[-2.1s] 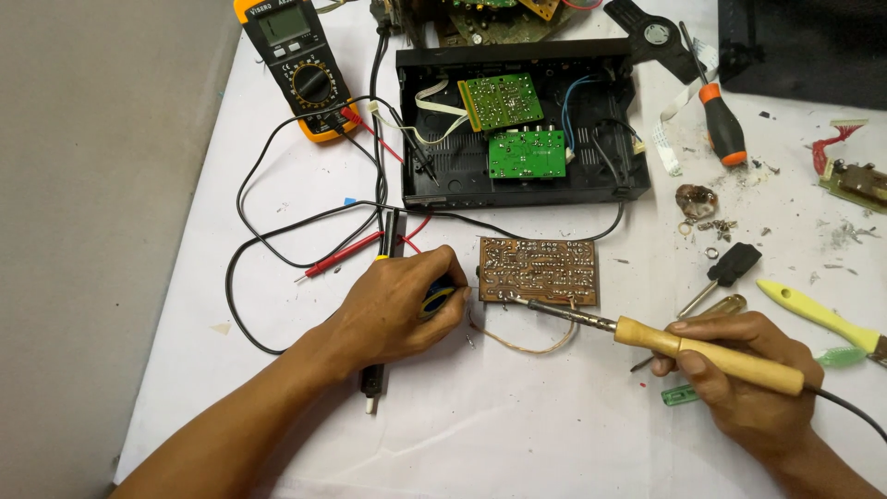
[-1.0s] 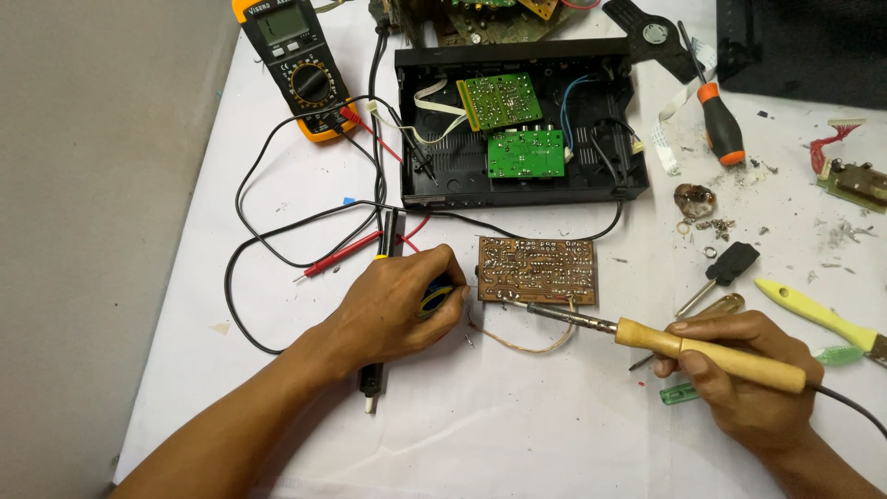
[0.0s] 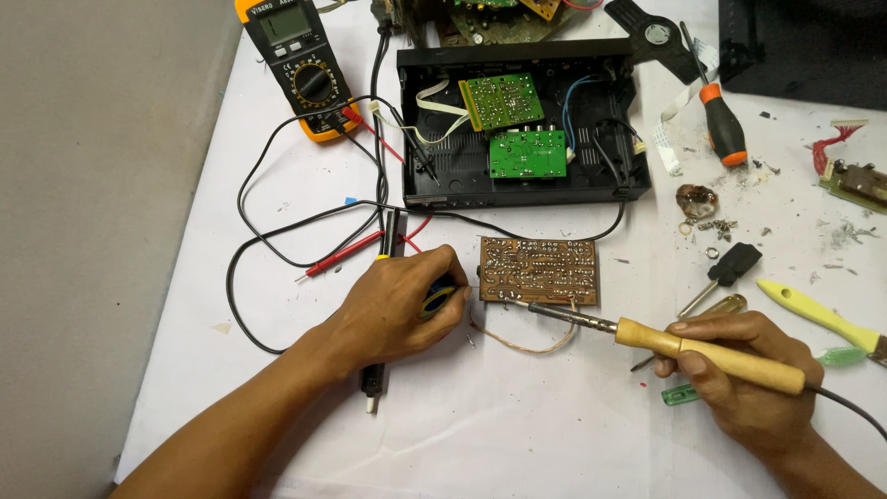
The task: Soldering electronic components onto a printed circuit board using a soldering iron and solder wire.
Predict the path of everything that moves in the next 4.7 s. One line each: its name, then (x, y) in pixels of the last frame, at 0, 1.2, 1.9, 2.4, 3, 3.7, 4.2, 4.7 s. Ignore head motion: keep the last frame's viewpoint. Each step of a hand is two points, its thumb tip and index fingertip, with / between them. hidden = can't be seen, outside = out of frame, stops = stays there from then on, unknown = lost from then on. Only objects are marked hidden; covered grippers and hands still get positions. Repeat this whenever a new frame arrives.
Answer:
wooden-handled soldering iron: (660, 341) (650, 335) (651, 337) (651, 336) (651, 336) (679, 328) (756, 300) (782, 287)
blue and yellow solder wire spool: (438, 294) (439, 297) (438, 297) (439, 298) (439, 297) (438, 296) (414, 279) (421, 279)
left hand: (460, 297)/(458, 286) (460, 298)/(458, 287) (461, 299)/(457, 287) (460, 298)/(456, 285) (461, 299)/(456, 287) (460, 297)/(456, 286) (449, 271)/(438, 265) (452, 274)/(443, 266)
right hand: (683, 350)/(688, 330) (675, 348)/(677, 327) (675, 349)/(678, 327) (675, 348)/(678, 327) (675, 350)/(677, 326) (706, 332)/(711, 316) (808, 300)/(785, 294) (845, 282)/(807, 289)

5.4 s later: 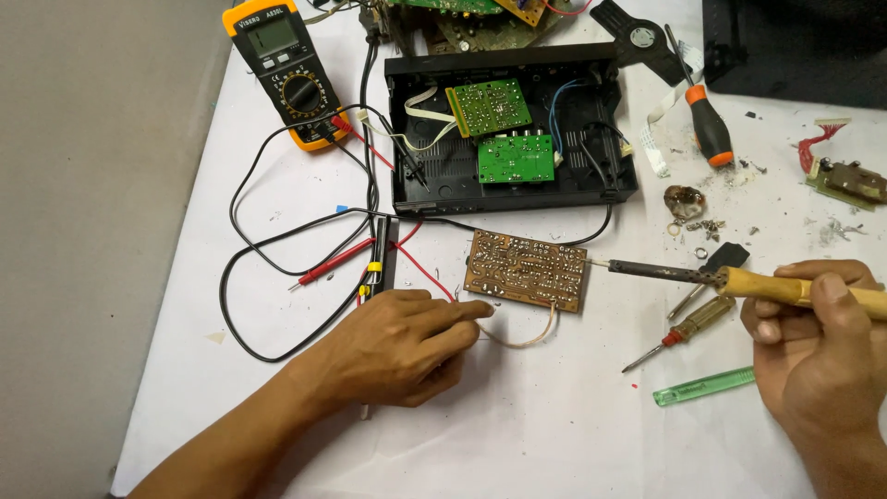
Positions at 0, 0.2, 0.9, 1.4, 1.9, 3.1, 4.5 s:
wooden-handled soldering iron: (762, 287) (762, 287) (758, 291) (754, 292) (749, 292) (739, 299) (754, 298)
blue and yellow solder wire spool: hidden hidden hidden (428, 334) (441, 358) (459, 362) (433, 293)
left hand: (459, 346)/(456, 341) (458, 337)/(450, 337) (456, 342)/(459, 336) (453, 331)/(451, 324) (465, 357)/(487, 345) (470, 364)/(487, 345) (462, 284)/(479, 244)
right hand: (823, 280)/(792, 288) (821, 279)/(791, 286) (818, 284)/(787, 289) (812, 285)/(783, 288) (807, 286)/(779, 290) (793, 288)/(767, 292) (810, 289)/(790, 291)

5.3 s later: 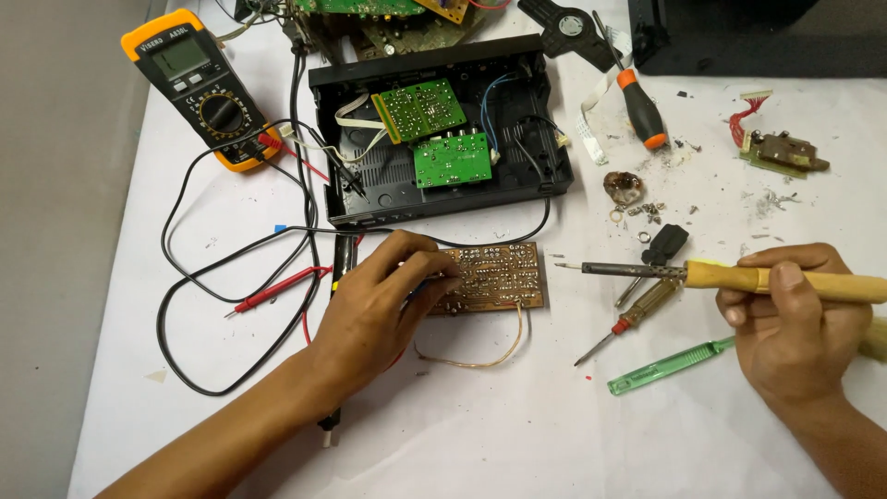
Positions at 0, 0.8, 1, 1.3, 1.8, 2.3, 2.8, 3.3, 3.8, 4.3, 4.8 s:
wooden-handled soldering iron: (729, 279) (702, 302) (702, 301) (701, 301) (700, 301) (700, 301) (699, 301) (701, 300) (701, 300) (702, 301) (709, 300)
left hand: (453, 278)/(452, 266) (469, 290)/(471, 273) (469, 289)/(470, 274) (471, 292)/(473, 277) (475, 295)/(477, 281) (475, 293)/(478, 281) (475, 293)/(478, 282) (475, 293)/(478, 283) (477, 294)/(478, 287) stops
right hand: (782, 264)/(756, 273) (748, 290)/(734, 294) (748, 288)/(733, 293) (747, 290)/(733, 291) (746, 290)/(731, 292) (746, 292)/(730, 291) (747, 291)/(732, 291) (747, 291)/(733, 291) (749, 290)/(733, 290) (750, 291)/(734, 291) (758, 292)/(742, 290)

